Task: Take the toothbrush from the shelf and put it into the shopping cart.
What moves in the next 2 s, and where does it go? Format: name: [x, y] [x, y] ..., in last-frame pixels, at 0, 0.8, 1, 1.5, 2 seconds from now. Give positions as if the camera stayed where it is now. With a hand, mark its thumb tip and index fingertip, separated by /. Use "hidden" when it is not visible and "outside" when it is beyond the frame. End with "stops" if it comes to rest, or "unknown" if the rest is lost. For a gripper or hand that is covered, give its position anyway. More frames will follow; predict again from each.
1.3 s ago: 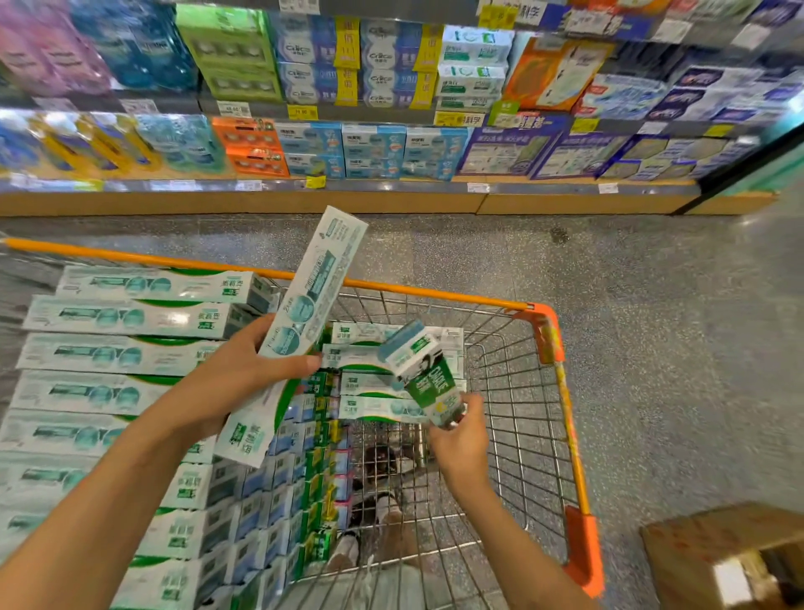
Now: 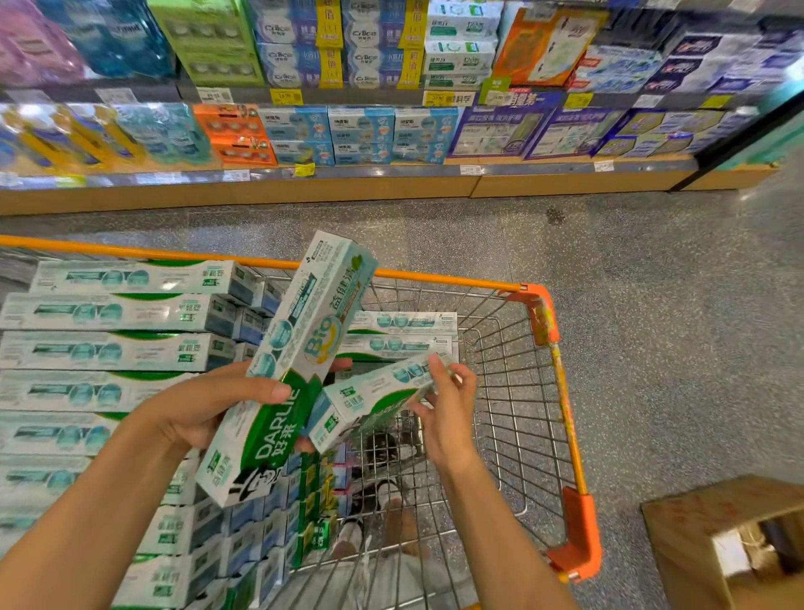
white and green Darlie toothpaste box: [289, 365] [298, 360] [328, 357] [408, 388] [390, 399]
white and green Darlie toothpaste box: [376, 399] [394, 372] stops
left hand: [275, 423]/[330, 385] [318, 409]/[336, 367] [353, 407]/[361, 340] [324, 326]/[331, 345] [302, 330]/[307, 329]
right hand: [426, 365]/[441, 365] [385, 363]/[378, 371] [375, 278]/[352, 305] [430, 376]/[424, 381] [399, 396]/[400, 401]

